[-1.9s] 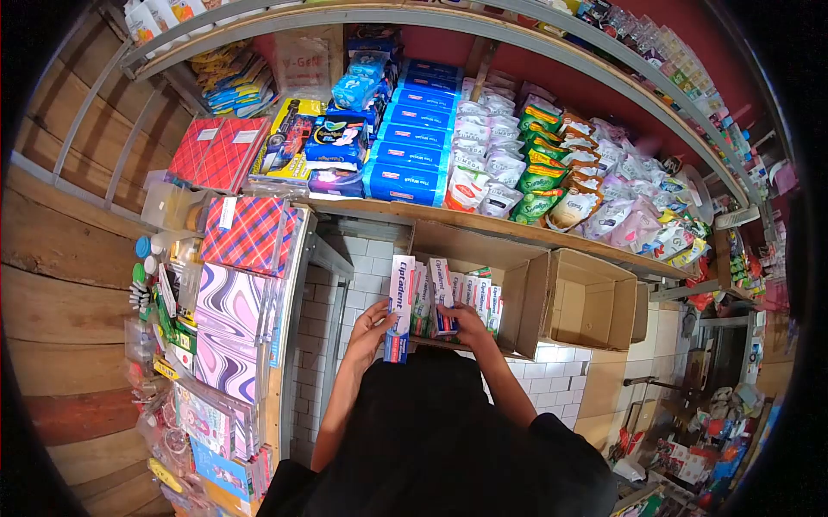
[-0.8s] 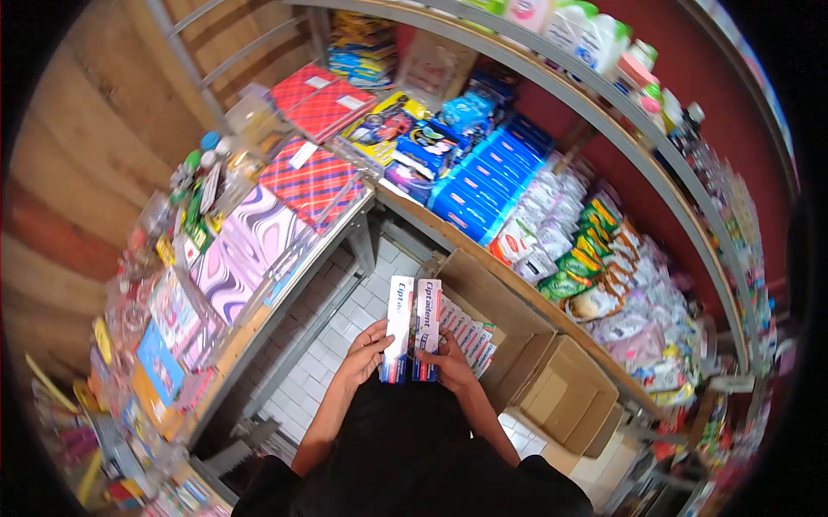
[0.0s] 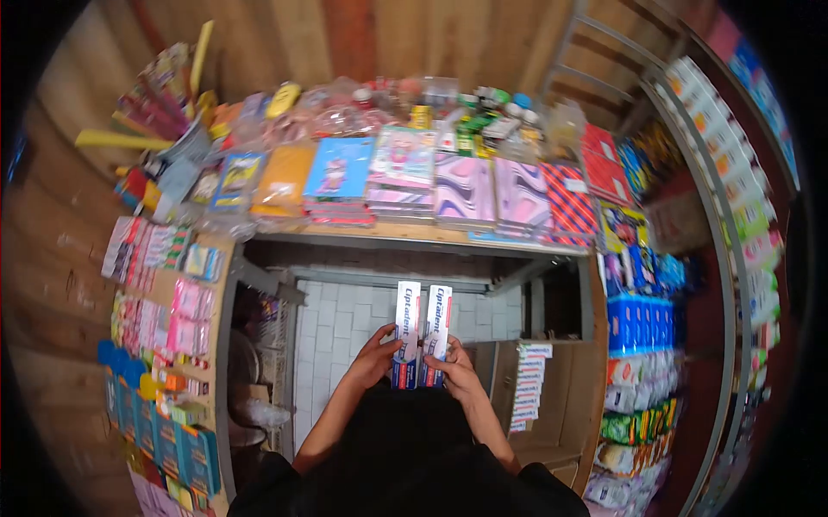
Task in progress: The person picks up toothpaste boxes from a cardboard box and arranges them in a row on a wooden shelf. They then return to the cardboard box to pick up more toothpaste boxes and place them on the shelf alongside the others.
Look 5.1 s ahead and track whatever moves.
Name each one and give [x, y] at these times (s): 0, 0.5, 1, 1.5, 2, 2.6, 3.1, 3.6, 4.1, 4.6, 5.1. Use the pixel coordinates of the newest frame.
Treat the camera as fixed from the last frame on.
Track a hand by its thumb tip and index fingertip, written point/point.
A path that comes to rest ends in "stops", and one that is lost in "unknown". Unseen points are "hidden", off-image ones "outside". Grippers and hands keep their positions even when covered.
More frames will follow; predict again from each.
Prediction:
blue and white Ciptadent toothpaste box: [406, 335] [281, 341] [208, 308] [175, 300] [159, 308] [151, 307] [152, 302] [151, 300] [147, 278] [146, 271] [146, 271]
blue and white Ciptadent toothpaste box: [436, 336] [293, 329] [210, 289] [161, 273] [151, 277] [147, 274] [141, 271] [147, 273] [133, 271] hidden hidden
left hand: [399, 342]/[400, 326] [279, 350]/[280, 336] [210, 316]/[209, 310] [178, 307]/[176, 306] [161, 315]/[161, 311] [155, 313]/[155, 312] [156, 309]/[155, 309] [154, 308]/[154, 309] [154, 283]/[158, 279] stops
right hand: [426, 359]/[438, 336] [307, 353]/[308, 327] [240, 310]/[229, 287] [177, 275]/[175, 271] [155, 278]/[156, 273] [153, 274]/[155, 268] [157, 273]/[145, 261] [169, 276]/[154, 272] [155, 276]/[142, 270] [162, 275]/[151, 266] [164, 275]/[152, 268]

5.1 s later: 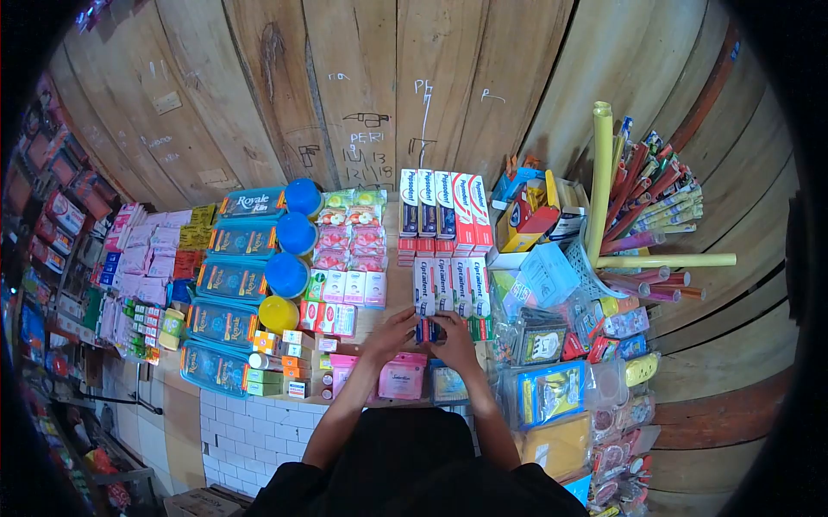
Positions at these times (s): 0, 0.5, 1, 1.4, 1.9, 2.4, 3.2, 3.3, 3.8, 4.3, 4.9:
left hand: [417, 317]/[423, 309] [414, 318]/[418, 311] [427, 384]/[435, 381] [410, 457]/[403, 453] [383, 464]/[380, 453] [370, 469]/[361, 456] outside outside outside outside outside
right hand: [425, 344]/[431, 317] [426, 344]/[433, 321] [443, 355]/[447, 354] [425, 429]/[424, 436] [378, 488]/[374, 491] [311, 513]/[304, 510] outside outside outside outside outside

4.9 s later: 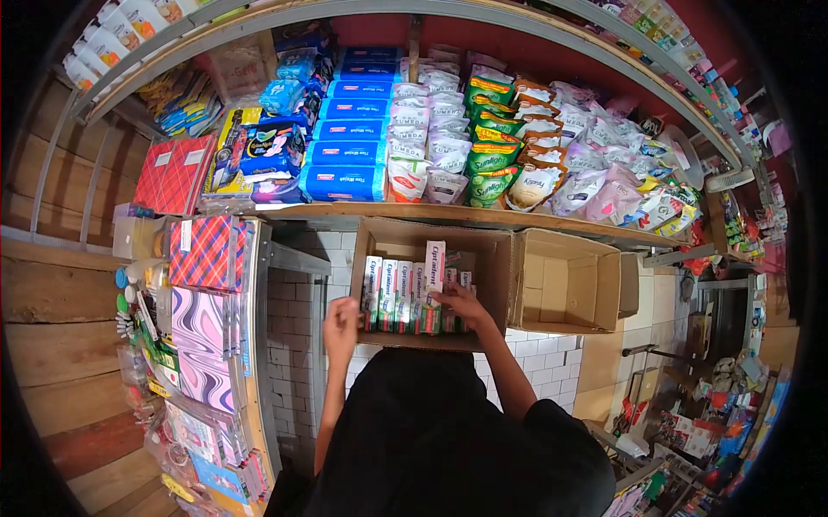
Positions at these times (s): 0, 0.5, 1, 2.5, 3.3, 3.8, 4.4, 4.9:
green and white Ciptadent toothpaste box: [433, 286] [402, 292] [387, 304] [366, 328] [337, 389] [329, 455] outside outside
green and white Ciptadent toothpaste box: [450, 279] [450, 279] [449, 297] [422, 294] [372, 361] [348, 414] [326, 515] outside
left hand: [356, 306]/[355, 302] [399, 305]/[399, 295] [385, 317]/[387, 307] [369, 335]/[371, 322] [347, 384]/[345, 368] [346, 442]/[338, 429] outside outside
right hand: [434, 296]/[435, 291] [417, 294]/[415, 291] [426, 303]/[443, 293] [425, 304]/[430, 299] [382, 370]/[383, 355] [360, 420]/[353, 404] [351, 515]/[325, 507] outside

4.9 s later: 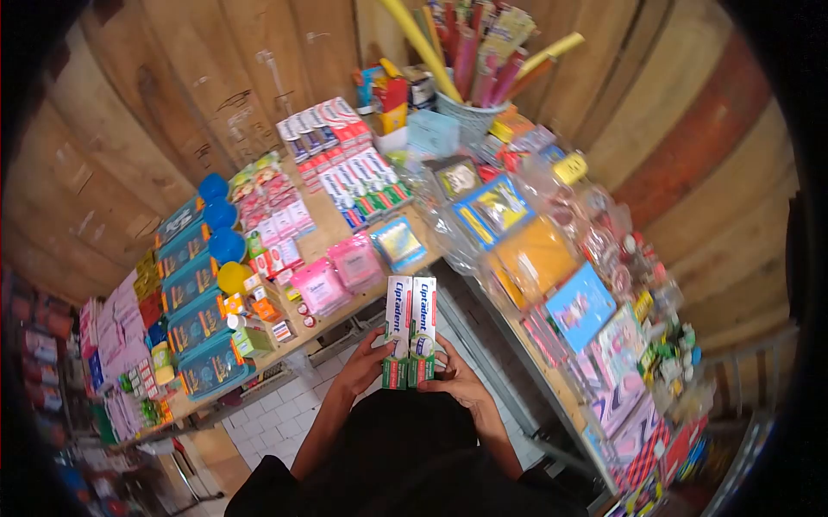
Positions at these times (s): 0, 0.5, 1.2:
green and white Ciptadent toothpaste box: [397, 332] [341, 278] [305, 236]
green and white Ciptadent toothpaste box: [422, 332] [361, 251] [320, 210]
left hand: [390, 344]/[393, 329] [341, 291]/[338, 278] [301, 246]/[304, 239]
right hand: [424, 388]/[430, 335] [386, 288]/[376, 251] [330, 230]/[329, 216]

